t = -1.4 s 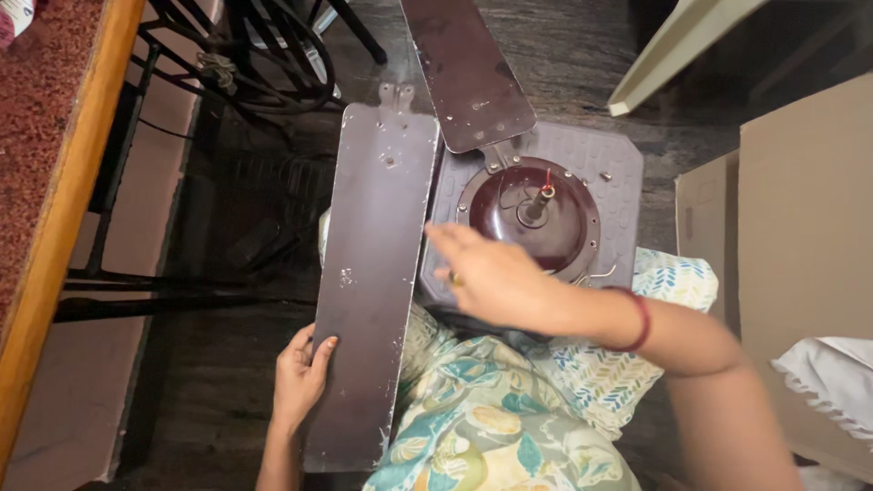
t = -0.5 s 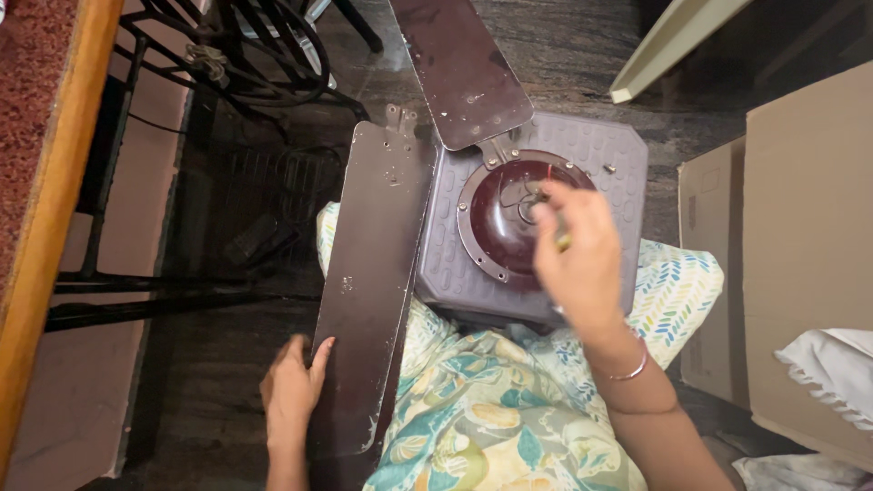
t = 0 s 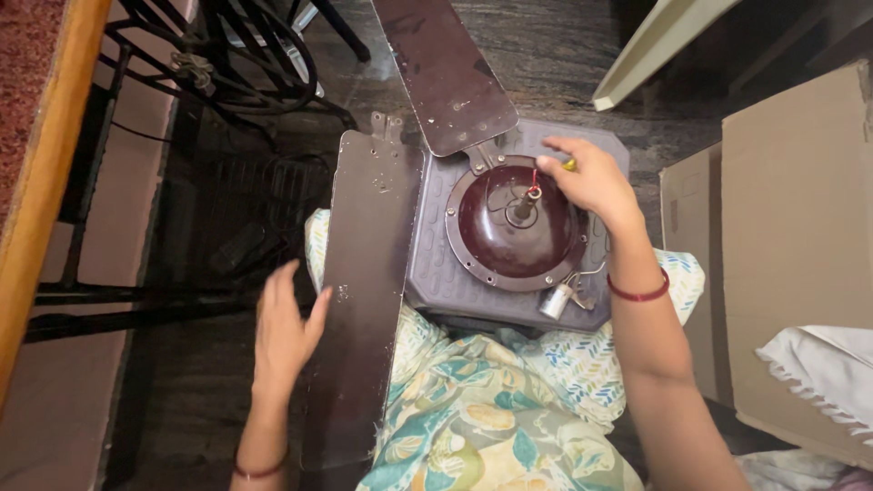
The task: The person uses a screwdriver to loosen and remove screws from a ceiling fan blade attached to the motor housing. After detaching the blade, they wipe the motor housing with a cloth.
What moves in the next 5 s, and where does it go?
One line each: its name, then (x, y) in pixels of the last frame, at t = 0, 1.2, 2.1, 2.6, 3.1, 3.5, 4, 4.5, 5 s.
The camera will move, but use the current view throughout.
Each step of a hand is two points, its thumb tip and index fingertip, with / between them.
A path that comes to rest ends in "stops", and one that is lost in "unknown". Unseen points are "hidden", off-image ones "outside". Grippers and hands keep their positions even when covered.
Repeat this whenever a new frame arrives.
yellow-handled screwdriver: (569, 165) (564, 164) (562, 142) (556, 141) (546, 140) (546, 135) (544, 128) stops
left hand: (326, 293)/(292, 262) (494, 204)/(469, 165) (507, 215)/(471, 164) (508, 215)/(470, 162) (508, 216)/(475, 163) (508, 214)/(487, 163) stops
right hand: (541, 162)/(547, 141) (537, 160)/(547, 143) (546, 138)/(552, 137) (540, 134)/(545, 134) (527, 142)/(536, 142) (529, 139)/(536, 137) (530, 140)/(531, 134) (518, 122)/(533, 136) (521, 131)/(527, 144)

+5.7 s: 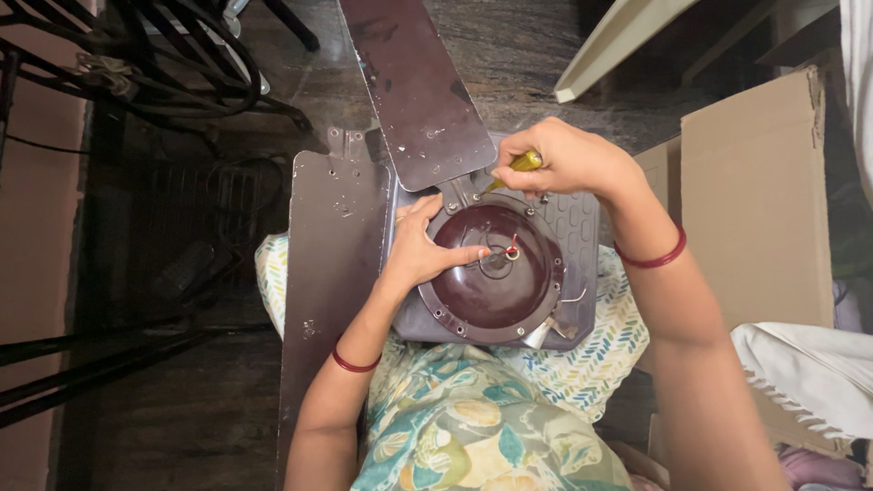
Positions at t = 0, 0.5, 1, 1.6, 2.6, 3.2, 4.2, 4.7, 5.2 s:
yellow-handled screwdriver: (514, 169) (518, 173) (518, 175) (503, 182) (496, 184) (501, 184) (506, 178) (498, 185) (499, 184)
left hand: (485, 256)/(462, 200) (484, 255)/(462, 198) (482, 259)/(442, 198) stops
right hand: (497, 177)/(507, 182) (495, 177)/(515, 179) (497, 165)/(521, 136) (531, 139)/(514, 166) (506, 138)/(503, 176) (528, 134)/(524, 167) (528, 135)/(523, 158) (530, 139)/(529, 172) (480, 170)/(502, 189)

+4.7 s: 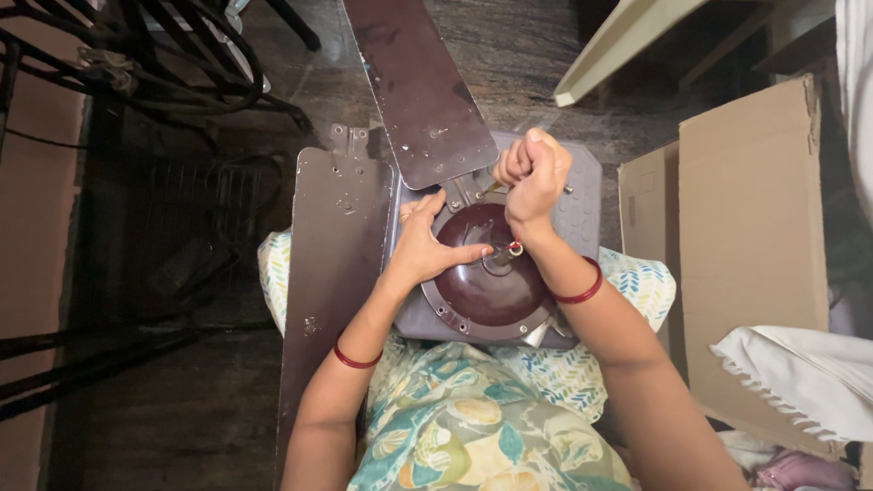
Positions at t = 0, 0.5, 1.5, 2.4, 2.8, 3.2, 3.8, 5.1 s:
yellow-handled screwdriver: (502, 180) (503, 179) (505, 177) (507, 168) (508, 163) (506, 174) (500, 172) (495, 170)
right hand: (535, 136)/(533, 168) (485, 165)/(505, 184) (539, 156)/(550, 168) (520, 165)/(533, 164) (531, 134)/(515, 136) (547, 128)/(529, 147) (531, 120)/(526, 148) (505, 137)/(512, 138)

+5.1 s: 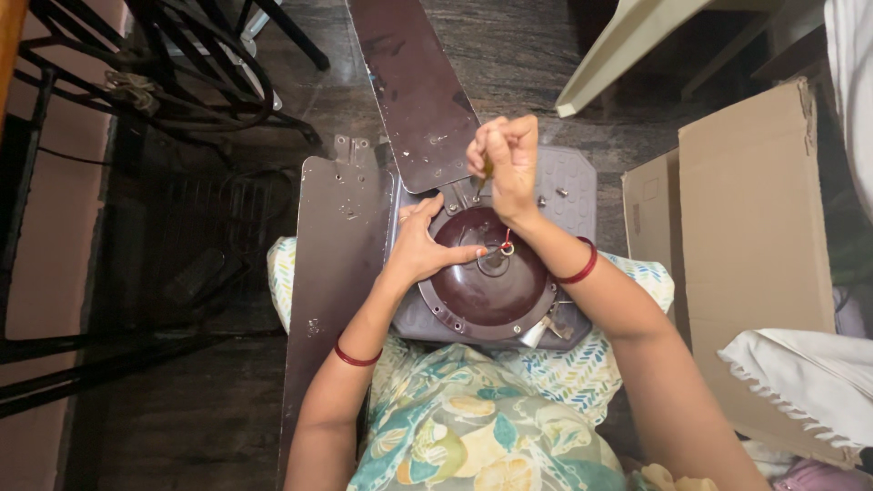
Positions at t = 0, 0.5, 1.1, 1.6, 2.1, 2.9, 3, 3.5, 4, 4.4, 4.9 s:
yellow-handled screwdriver: (487, 169) (482, 183) (473, 164) (498, 161) (495, 160) (494, 157) (493, 156) (480, 160) (504, 157) (490, 155) (479, 157)
right hand: (495, 137)/(502, 138) (484, 141)/(489, 145) (463, 178)/(471, 157) (505, 132)/(507, 104) (486, 157)/(511, 129) (489, 150)/(506, 122) (489, 150)/(504, 121) (480, 162)/(478, 138) (496, 155)/(525, 125) (484, 154)/(499, 121) (479, 159)/(480, 131)

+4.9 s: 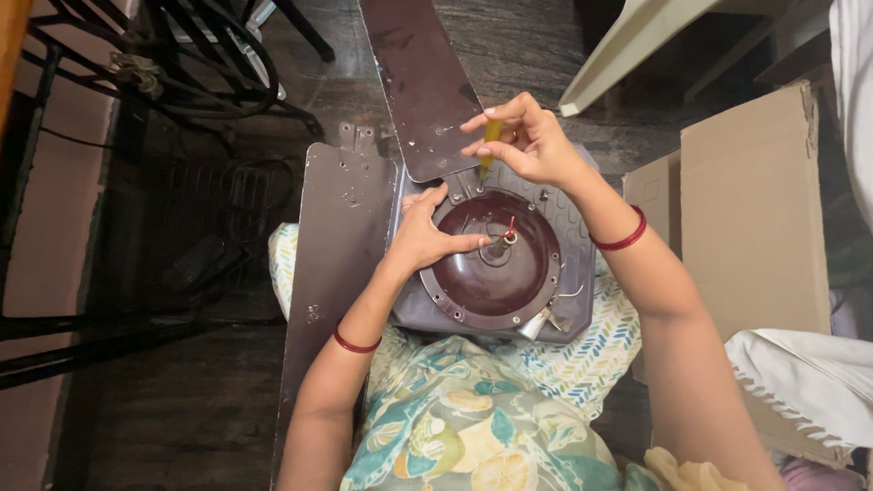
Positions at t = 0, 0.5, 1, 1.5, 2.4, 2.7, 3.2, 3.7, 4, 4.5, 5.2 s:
right hand: (488, 146)/(490, 117) (484, 145)/(507, 99) (480, 153)/(495, 116) (471, 162)/(469, 129) (482, 153)/(506, 110) (482, 152)/(501, 115) (480, 161)/(495, 122) (487, 167)/(494, 134) (478, 175)/(497, 135) (475, 157)/(490, 122) (472, 164)/(481, 125)

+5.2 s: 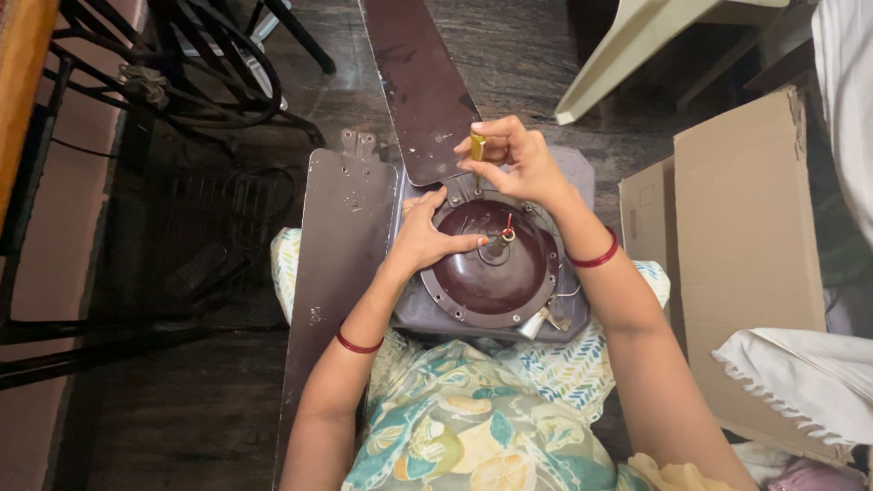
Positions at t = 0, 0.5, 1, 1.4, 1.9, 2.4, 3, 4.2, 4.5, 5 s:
yellow-handled screwdriver: (477, 151) (500, 152) (488, 154) (491, 155) (489, 161) (495, 161) (498, 162) (496, 149) (491, 153) (489, 162)
right hand: (470, 167)/(478, 128) (485, 164)/(516, 122) (474, 164)/(495, 128) (478, 162)/(498, 124) (478, 172)/(495, 136) (485, 173)/(501, 139) (489, 175)/(499, 141) (481, 159)/(500, 122) (481, 162)/(492, 123) (484, 174)/(490, 143)

